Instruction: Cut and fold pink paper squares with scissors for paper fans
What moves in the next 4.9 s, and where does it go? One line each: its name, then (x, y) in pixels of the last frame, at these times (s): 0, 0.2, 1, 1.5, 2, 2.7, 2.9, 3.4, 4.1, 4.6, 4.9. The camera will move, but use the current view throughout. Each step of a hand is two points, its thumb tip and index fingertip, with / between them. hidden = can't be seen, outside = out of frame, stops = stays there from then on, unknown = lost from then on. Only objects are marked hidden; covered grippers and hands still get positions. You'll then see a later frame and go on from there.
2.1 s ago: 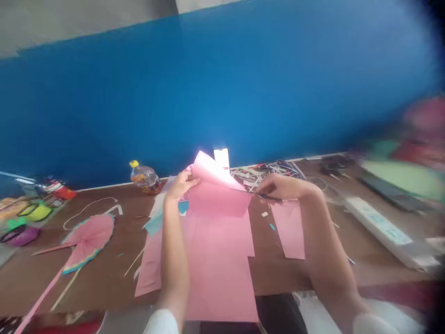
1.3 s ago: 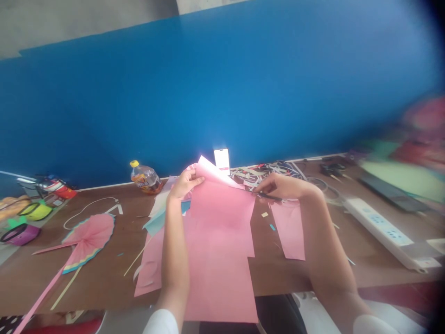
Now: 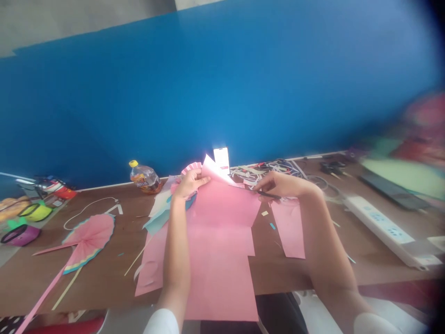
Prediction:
pink paper sheet: (225, 197) (225, 195) (226, 196) (228, 197) (227, 195) (231, 197) (231, 196) (232, 201) (234, 202) (237, 203) (238, 205)
left hand: (211, 179)/(213, 173) (210, 178)/(212, 173) (211, 178)/(213, 174) (214, 180)/(215, 174) (214, 179)/(215, 173) (219, 181)/(220, 175) (219, 181)/(219, 176) (223, 182)/(224, 177) (225, 181)/(225, 178) (226, 182)/(227, 181) (225, 182)/(223, 184)

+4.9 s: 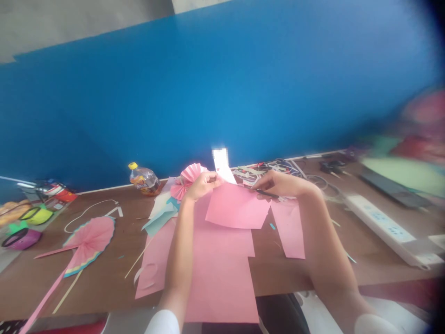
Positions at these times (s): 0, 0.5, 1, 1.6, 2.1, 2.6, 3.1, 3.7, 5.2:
black-handled scissors: (261, 192) (261, 191) (259, 190) (258, 189) (257, 189) (256, 189) (256, 190) (254, 190) (250, 186)
left hand: (224, 183)/(223, 185) (223, 181)/(219, 185) (224, 180)/(221, 184) (223, 180)/(219, 184) (225, 181)/(224, 183) (226, 182)/(222, 186) (227, 184)/(221, 187) (229, 187)/(224, 189) (209, 190)/(209, 190)
right hand: (259, 198)/(252, 196) (258, 197)/(250, 194) (258, 196)/(250, 194) (256, 195)/(249, 194) (254, 195)/(247, 191) (255, 195)/(248, 193) (255, 196)/(247, 194) (254, 196)/(247, 193) (246, 190)/(246, 189)

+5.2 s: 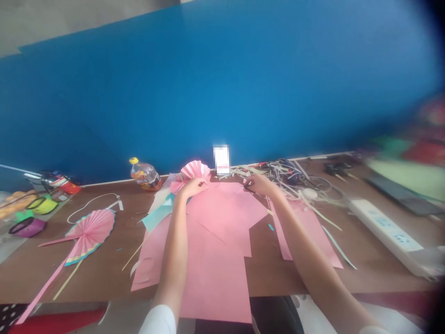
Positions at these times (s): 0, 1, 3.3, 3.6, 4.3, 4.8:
black-handled scissors: (249, 186) (239, 192) (256, 206) stops
pink paper sheet: (229, 210) (224, 218) (227, 215) stops
left hand: (208, 188)/(207, 187) (224, 195)/(226, 195) (218, 192)/(224, 188) (214, 189)/(219, 184) (220, 199)/(225, 193) (227, 189)/(228, 183)

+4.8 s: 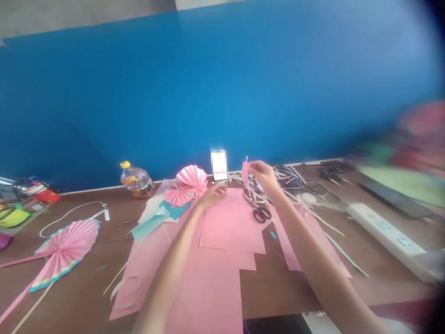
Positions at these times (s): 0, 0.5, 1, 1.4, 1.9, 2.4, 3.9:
narrow pink paper strip: (245, 173) (236, 177) (239, 177) (262, 179) stops
left hand: (227, 194)/(228, 188) (230, 189)/(231, 188) (223, 188)/(223, 188) (220, 186)/(221, 185) (214, 203)/(214, 195) (213, 219)/(211, 210) (191, 204)/(188, 204)
right hand: (250, 169)/(249, 167) (246, 170)/(248, 169) (253, 173)/(255, 172) (262, 171)/(263, 169) (239, 208)/(236, 205) (252, 208)/(249, 204) (252, 207)/(248, 209)

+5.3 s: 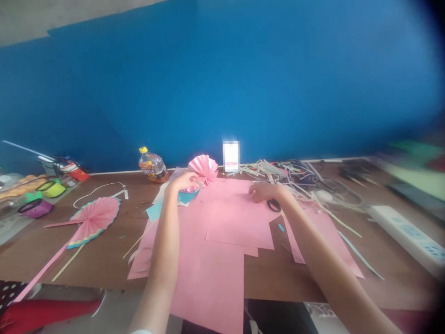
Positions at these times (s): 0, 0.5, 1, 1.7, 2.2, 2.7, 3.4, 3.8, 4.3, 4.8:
light blue paper piece: (155, 211) hidden hidden (161, 203) (163, 200) (174, 178) (230, 190) (239, 199) (234, 215) (235, 218)
right hand: (257, 200)/(251, 197) (254, 200)/(249, 197) (253, 199)/(249, 197) (253, 199)/(249, 198) (253, 199)/(249, 198) (246, 186)/(247, 181) (241, 183)/(237, 172) (246, 186)/(242, 180) (251, 204)/(253, 202) (254, 212)/(257, 210)

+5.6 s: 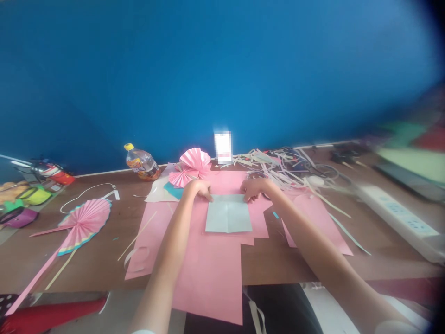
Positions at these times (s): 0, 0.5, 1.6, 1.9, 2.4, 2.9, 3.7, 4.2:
light blue paper piece: (228, 213) (223, 209) (229, 198) (231, 199) (237, 212) (233, 214) (233, 209) (234, 210)
left hand: (214, 205)/(208, 198) (228, 191)/(226, 186) (217, 194)/(217, 191) (217, 196)/(216, 194) (219, 200)/(221, 197) (214, 204)/(219, 197) (223, 195)/(219, 196) (220, 198)/(222, 193)
right hand: (248, 203)/(249, 198) (243, 192)/(243, 190) (236, 181)/(234, 183) (238, 183)/(232, 181) (242, 194)/(234, 191) (243, 198)/(240, 194) (244, 195)/(237, 192) (247, 197)/(242, 192)

